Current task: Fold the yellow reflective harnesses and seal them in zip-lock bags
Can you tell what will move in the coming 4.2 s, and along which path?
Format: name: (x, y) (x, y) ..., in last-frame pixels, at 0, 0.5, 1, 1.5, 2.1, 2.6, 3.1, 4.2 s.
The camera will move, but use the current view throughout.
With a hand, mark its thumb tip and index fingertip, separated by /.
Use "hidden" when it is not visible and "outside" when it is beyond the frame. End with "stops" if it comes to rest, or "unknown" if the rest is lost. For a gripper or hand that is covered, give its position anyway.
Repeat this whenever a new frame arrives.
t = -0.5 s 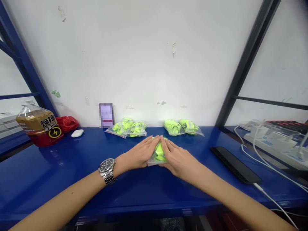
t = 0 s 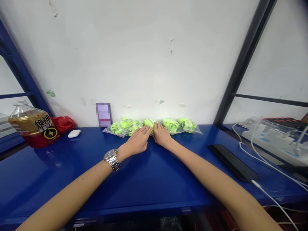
yellow reflective harness with black buckle: (171, 125) (171, 125) (171, 125) (171, 125) (171, 125) (161, 135) (161, 136) (160, 138)
clear zip-lock bag: (172, 126) (172, 126) (172, 126) (172, 126) (172, 126) (164, 141) (162, 141) (160, 141)
left hand: (144, 140)/(152, 129) (146, 143)/(149, 135) (147, 144)/(149, 141) (147, 146)/(147, 142) (147, 146)/(147, 146) (161, 146)/(159, 154) (159, 147)/(157, 154) (157, 151)/(155, 152)
right hand: (153, 135)/(155, 123) (146, 124)/(147, 120) (144, 125)/(146, 123) (150, 121)/(151, 116) (175, 135)/(173, 134) (157, 144)/(165, 147) (156, 145)/(162, 148) (168, 130)/(168, 134)

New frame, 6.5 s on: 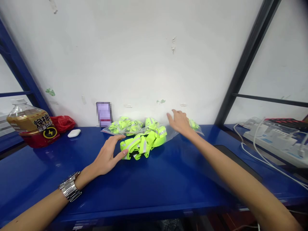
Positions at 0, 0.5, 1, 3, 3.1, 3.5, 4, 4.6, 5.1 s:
yellow reflective harness with black buckle: (143, 142) (145, 141) (142, 156) (143, 138) (144, 139) (145, 139) (149, 144) (144, 128) (157, 131)
clear zip-lock bag: (173, 130) (179, 126) hidden (171, 133) stops
left hand: (126, 149)/(125, 139) (145, 154)/(144, 147) (132, 165)/(137, 156) (129, 134)/(134, 142) unknown
right hand: (169, 114)/(172, 111) (169, 132)/(165, 128) unknown

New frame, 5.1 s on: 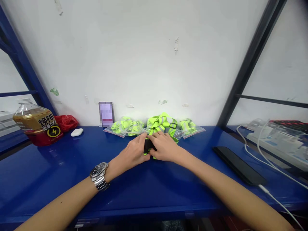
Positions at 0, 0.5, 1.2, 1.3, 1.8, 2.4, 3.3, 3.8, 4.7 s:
yellow reflective harness with black buckle: (159, 131) (159, 132) (160, 135) (159, 135) (159, 136) (160, 140) (160, 135) (163, 137) (162, 133)
left hand: (146, 152)/(150, 138) (146, 151)/(150, 140) (150, 156)/(150, 135) (150, 158)/(150, 135) (151, 159)/(152, 135) (157, 168)/(156, 138) (160, 147)/(152, 126) (174, 170)/(175, 166) (154, 125)/(154, 127)
right hand: (152, 149)/(150, 141) (156, 147)/(157, 146) (160, 151)/(160, 148) (161, 151)/(160, 149) (160, 154)/(153, 144) (155, 141)/(153, 127) unknown

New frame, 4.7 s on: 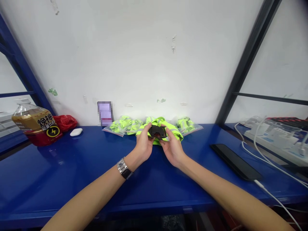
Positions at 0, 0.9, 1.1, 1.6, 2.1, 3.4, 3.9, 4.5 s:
yellow reflective harness with black buckle: (159, 132) (162, 132) (163, 132) (161, 132) (155, 136) (155, 142) (154, 143) (154, 140)
left hand: (152, 124)/(151, 125) (156, 129)/(156, 144) (166, 133)/(170, 141) (153, 120)/(153, 120) (148, 136)/(147, 132) (158, 155)/(157, 149) (150, 155)/(151, 155) (149, 148)/(146, 157)
right hand: (166, 128)/(163, 125) (179, 120)/(173, 119) (180, 119)/(173, 118) (166, 126)/(165, 124) (163, 134)/(163, 130) (146, 172)/(154, 160) (152, 165)/(158, 155) (151, 162)/(148, 149)

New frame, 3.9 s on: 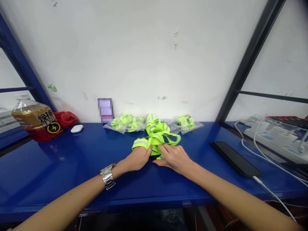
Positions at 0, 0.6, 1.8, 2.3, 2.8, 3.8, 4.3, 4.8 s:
yellow reflective harness with black buckle: (155, 140) (156, 137) (159, 138) (159, 138) (159, 139) (156, 137) (157, 138) (154, 146)
left hand: (151, 151)/(152, 151) (151, 145)/(148, 153) (154, 157)/(155, 154) (150, 158)/(154, 154) (153, 150)/(152, 151) (151, 150)/(148, 151) (149, 149)/(147, 150) (143, 148)/(143, 150)
right hand: (154, 160)/(159, 151) (153, 158)/(150, 146) (156, 156)/(153, 147) (158, 160)/(154, 143) (160, 150)/(157, 144) (156, 155)/(158, 145) (159, 150)/(160, 148) (159, 151)/(162, 152)

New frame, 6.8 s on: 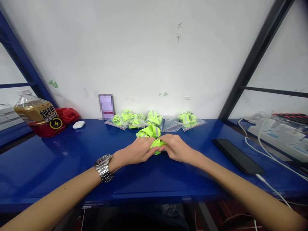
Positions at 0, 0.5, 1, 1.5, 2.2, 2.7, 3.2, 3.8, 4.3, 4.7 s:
yellow reflective harness with black buckle: (152, 138) (153, 143) (152, 143) (148, 142) (146, 140) (149, 140) (150, 135) (162, 130) stops
left hand: (157, 148)/(155, 147) (153, 139)/(150, 140) (154, 137)/(151, 139) (151, 148)/(148, 141) (147, 130)/(144, 135) (150, 150)/(150, 132) (150, 140)/(150, 131) (164, 137)/(160, 123) (161, 137)/(154, 120) (161, 144)/(155, 122)
right hand: (162, 144)/(160, 146) (154, 140)/(159, 141) (152, 154)/(154, 141) (149, 143)/(157, 145) (148, 146)/(153, 137) (150, 147)/(151, 136) (152, 133)/(153, 128) (161, 124)/(166, 118) (152, 131)/(150, 124) (154, 131)/(153, 125)

